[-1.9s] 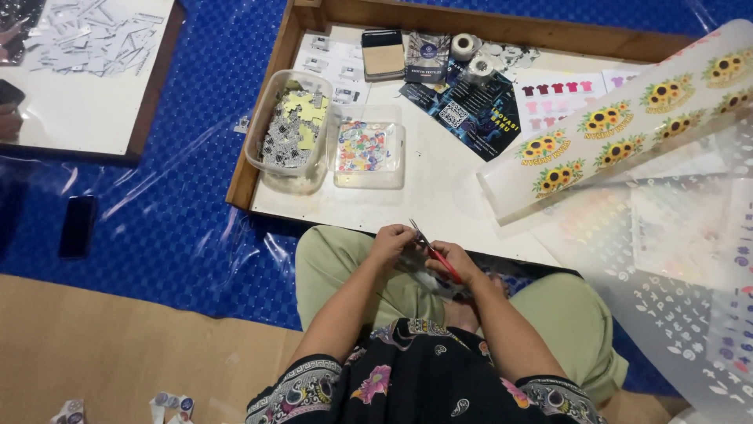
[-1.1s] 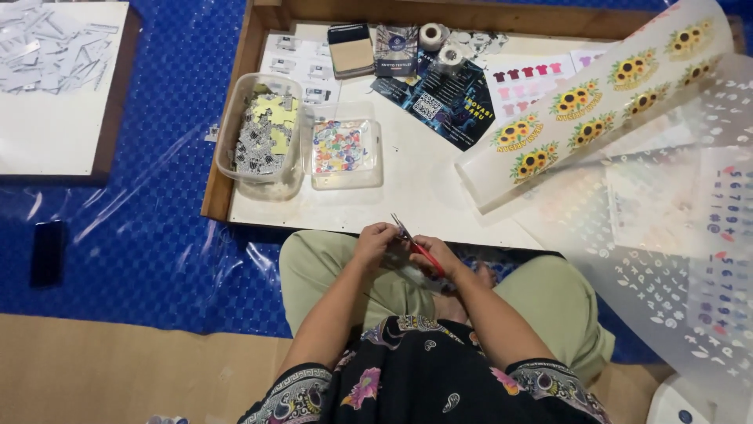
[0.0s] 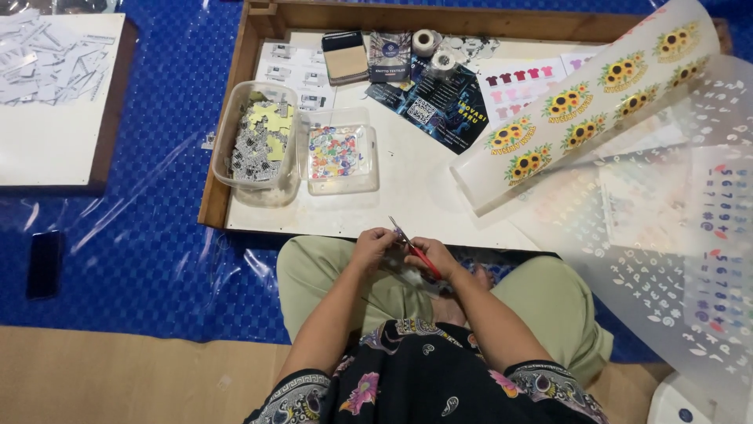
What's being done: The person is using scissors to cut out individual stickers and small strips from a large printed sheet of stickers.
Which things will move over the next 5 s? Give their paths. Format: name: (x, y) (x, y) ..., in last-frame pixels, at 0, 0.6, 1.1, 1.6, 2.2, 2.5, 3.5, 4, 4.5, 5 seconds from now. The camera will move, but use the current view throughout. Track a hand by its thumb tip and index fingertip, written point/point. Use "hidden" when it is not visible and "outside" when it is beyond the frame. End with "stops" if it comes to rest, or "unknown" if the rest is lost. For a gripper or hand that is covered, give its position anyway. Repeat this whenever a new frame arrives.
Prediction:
red-handled scissors: (413, 247) (412, 246) (425, 234) (423, 233) (410, 247) (409, 246) (410, 246) stops
left hand: (398, 236)/(397, 241) (399, 235)/(398, 240) (402, 244)/(401, 247) (403, 239)/(401, 242) (386, 224)/(384, 229) (388, 225)/(385, 229) (389, 226)/(386, 230) (396, 231)/(393, 234) stops
right hand: (401, 262)/(407, 254) (401, 260)/(405, 255) (411, 242)/(416, 223) (411, 243)/(414, 227) (397, 256)/(401, 252) (397, 255)/(401, 250) (398, 258)/(403, 252) (400, 258)/(403, 252) stops

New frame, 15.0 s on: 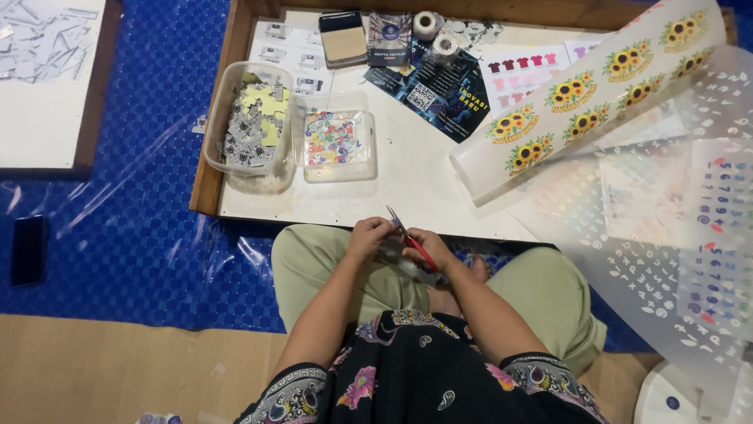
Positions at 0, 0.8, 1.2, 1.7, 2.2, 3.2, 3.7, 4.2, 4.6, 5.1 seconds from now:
red-handled scissors: (408, 238) (408, 237) (408, 236) (416, 229) (418, 228) (417, 229) (423, 220) (423, 222) stops
small purple sticker piece: (395, 223) (396, 222) (397, 221) (396, 222) (404, 235) stops
left hand: (395, 226)/(394, 229) (397, 228)/(394, 233) (396, 226)/(395, 231) (399, 226)/(395, 232) (399, 242)/(400, 241) (398, 238)/(398, 238) (402, 233)/(400, 234) (398, 231)/(398, 235) (398, 236)/(398, 238) (397, 229)/(398, 233)
right hand: (398, 252)/(402, 245) (397, 250)/(402, 244) (397, 249)/(403, 244) (403, 239)/(407, 230) (408, 238)/(409, 221) (408, 242)/(408, 223) (408, 231)/(413, 215) (407, 232)/(413, 214) (407, 236)/(409, 217) (403, 237)/(407, 219)

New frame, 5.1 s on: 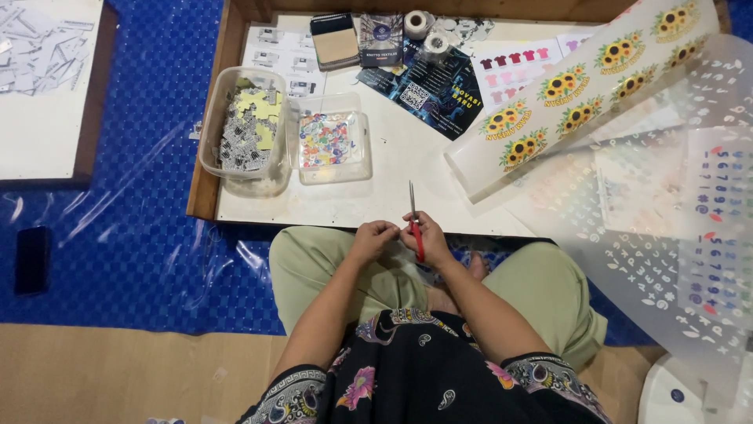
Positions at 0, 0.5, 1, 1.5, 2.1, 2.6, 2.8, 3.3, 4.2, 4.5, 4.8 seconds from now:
red-handled scissors: (415, 224) (418, 224) (403, 236) stops
small purple sticker piece: (399, 231) (394, 224) (389, 216) stops
left hand: (395, 229)/(396, 233) (393, 225)/(393, 228) (388, 219)/(388, 222) stops
right hand: (401, 237)/(405, 219) (401, 234)/(408, 218) (389, 245)/(394, 236) (391, 249)/(395, 241) stops

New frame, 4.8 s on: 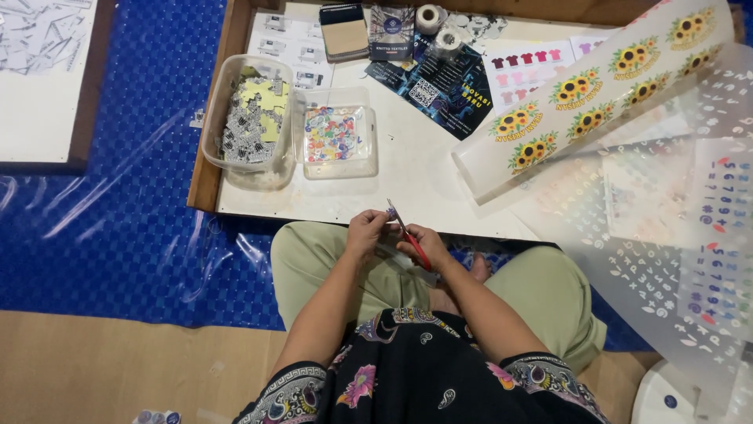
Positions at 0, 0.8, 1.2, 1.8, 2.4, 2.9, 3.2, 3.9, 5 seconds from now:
right hand: (394, 246)/(399, 239) (397, 249)/(402, 240) (397, 247)/(403, 241) (402, 252)/(406, 247) (409, 255)/(410, 247) (411, 255)/(412, 249) (411, 256)/(410, 248) (407, 253)/(409, 247) (401, 250)/(409, 248)

